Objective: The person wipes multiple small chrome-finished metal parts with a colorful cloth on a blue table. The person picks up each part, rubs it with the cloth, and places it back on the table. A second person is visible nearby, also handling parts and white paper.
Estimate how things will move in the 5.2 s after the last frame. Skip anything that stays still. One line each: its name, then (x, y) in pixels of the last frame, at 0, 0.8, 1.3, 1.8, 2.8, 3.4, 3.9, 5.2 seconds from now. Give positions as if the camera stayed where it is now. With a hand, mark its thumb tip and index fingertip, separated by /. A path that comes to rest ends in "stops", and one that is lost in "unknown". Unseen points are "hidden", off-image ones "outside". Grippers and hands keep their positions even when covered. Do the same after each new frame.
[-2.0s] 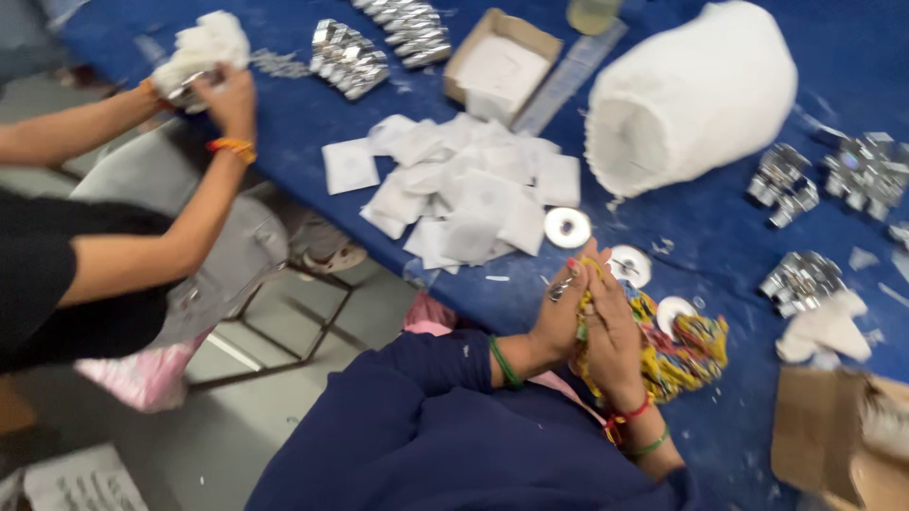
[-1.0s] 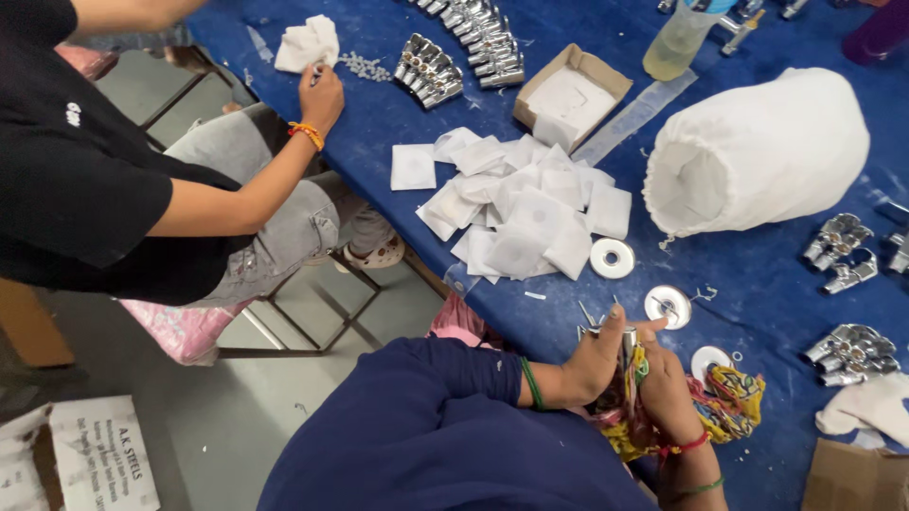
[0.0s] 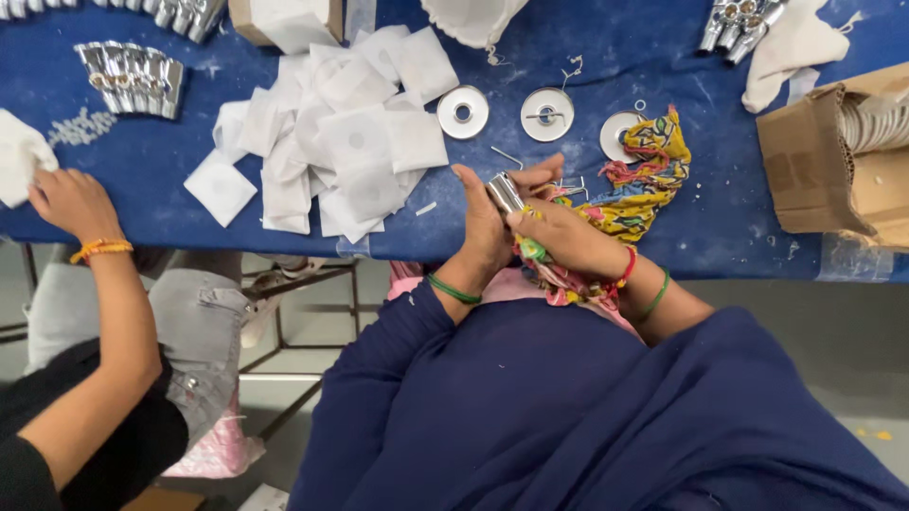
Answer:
colorful yellow patterned cloth: (625, 206) (659, 174) (671, 167) (625, 183) (630, 164) (625, 168) (616, 167) (680, 189)
chrome valve body: (506, 197) (513, 166) (502, 197) (516, 200) (545, 206) (281, 160) (161, 79) (168, 78)
left hand: (457, 166)/(549, 172) (498, 157)/(536, 157) (533, 209)/(527, 183) (546, 233)/(547, 214) (547, 227)/(540, 214) (266, 175)/(259, 153) (164, 105)/(147, 90) (548, 187)/(553, 174)
right hand: (519, 222)/(512, 232) (522, 209)/(539, 193) (527, 191)/(536, 167) (490, 184)/(492, 176) (516, 143)/(512, 146) (524, 149)/(525, 149) (520, 147)/(519, 150) (733, 87)/(766, 74)

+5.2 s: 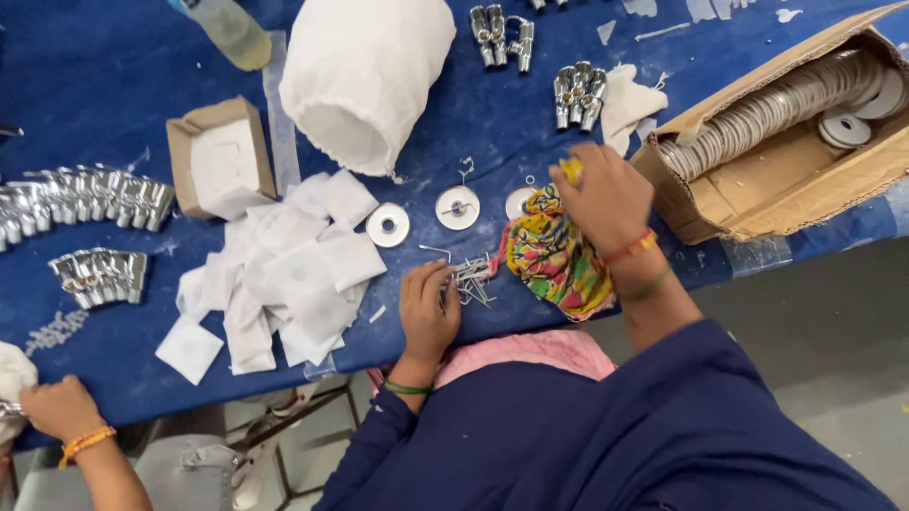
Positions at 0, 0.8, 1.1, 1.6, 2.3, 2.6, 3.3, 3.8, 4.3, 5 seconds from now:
colorful yellow patterned cloth: (557, 253) (570, 234) (554, 248) (530, 258) (529, 256) (529, 255) (537, 247) (505, 260) (523, 256) (499, 267)
chrome valve body: (562, 97) (454, 206) (422, 298) (420, 299) (417, 301) (407, 295) (414, 283) (429, 298) (446, 314) (322, 355)
left hand: (454, 282)/(451, 272) (431, 278)/(430, 267) (395, 266)/(412, 257) (392, 298)/(404, 256) (381, 298)/(420, 272) (366, 300)/(406, 276) (447, 289)/(440, 281) (500, 311)/(494, 295) (469, 332)/(462, 326) (278, 352)/(315, 325)
right hand: (558, 169)/(578, 154) (469, 222)/(470, 211) (443, 293)/(439, 277) (423, 301)/(418, 294) (425, 310)/(432, 316) (428, 316)/(434, 301) (447, 282)/(461, 274) (438, 288)/(430, 283) (419, 269)/(414, 268) (413, 266)/(408, 264)

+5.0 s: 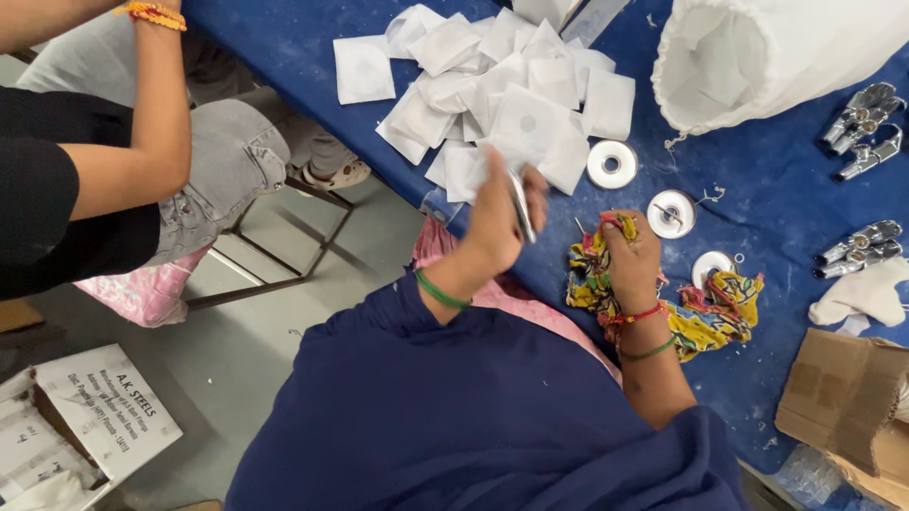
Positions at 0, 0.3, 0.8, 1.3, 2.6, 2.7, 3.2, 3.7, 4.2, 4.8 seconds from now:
colorful yellow patterned cloth: (670, 305) (670, 300) (659, 294) (684, 294) (739, 312) (765, 320) (664, 268) (663, 276) (686, 289) (694, 297)
chrome valve body: (521, 207) (467, 92) outside outside stops
chrome valve body: (849, 246) (849, 246) (849, 246) (849, 246) (789, 222) (656, 257) hidden hidden hidden hidden
left hand: (504, 165)/(534, 179) (461, 88)/(470, 76) outside (540, 42)/(541, 27) (653, 228)/(669, 230) (652, 216)/(672, 226) (610, 211)/(634, 209) (599, 212)/(637, 229) (635, 296)/(658, 270) (640, 291)/(652, 267)
right hand: (608, 224)/(604, 217) (606, 225)/(603, 218) (601, 220)/(602, 214) (640, 238)/(653, 214) (777, 253)/(780, 247) (695, 258)/(699, 245) (612, 235)/(648, 188) (624, 231)/(623, 213) (673, 254)/(685, 242) (582, 277)/(587, 246)

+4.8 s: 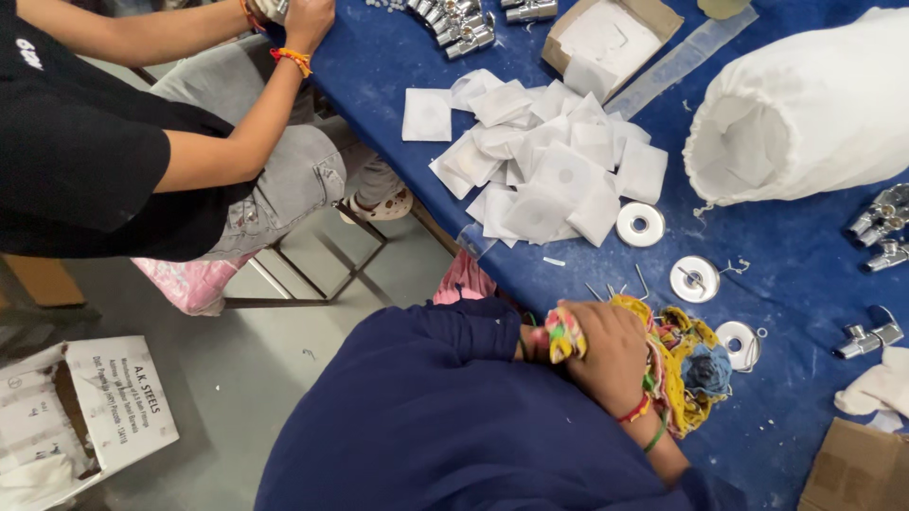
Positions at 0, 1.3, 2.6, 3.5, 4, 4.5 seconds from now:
colorful yellow patterned cloth: (668, 362) (673, 340) (670, 359) (652, 352) (639, 355) (657, 368)
chrome valve body: hidden (600, 273) (598, 273) (615, 284) (646, 287) (580, 233)
left hand: (620, 355)/(634, 334) (626, 263)/(642, 238) (626, 272)/(645, 259) (603, 248)/(649, 284) (637, 305)/(638, 301) (581, 239)/(575, 222)
right hand: (565, 331)/(573, 301) (637, 285)/(638, 260) (609, 314)/(606, 305) (613, 305)/(590, 311) (663, 308)/(633, 325) (586, 327)/(589, 321)

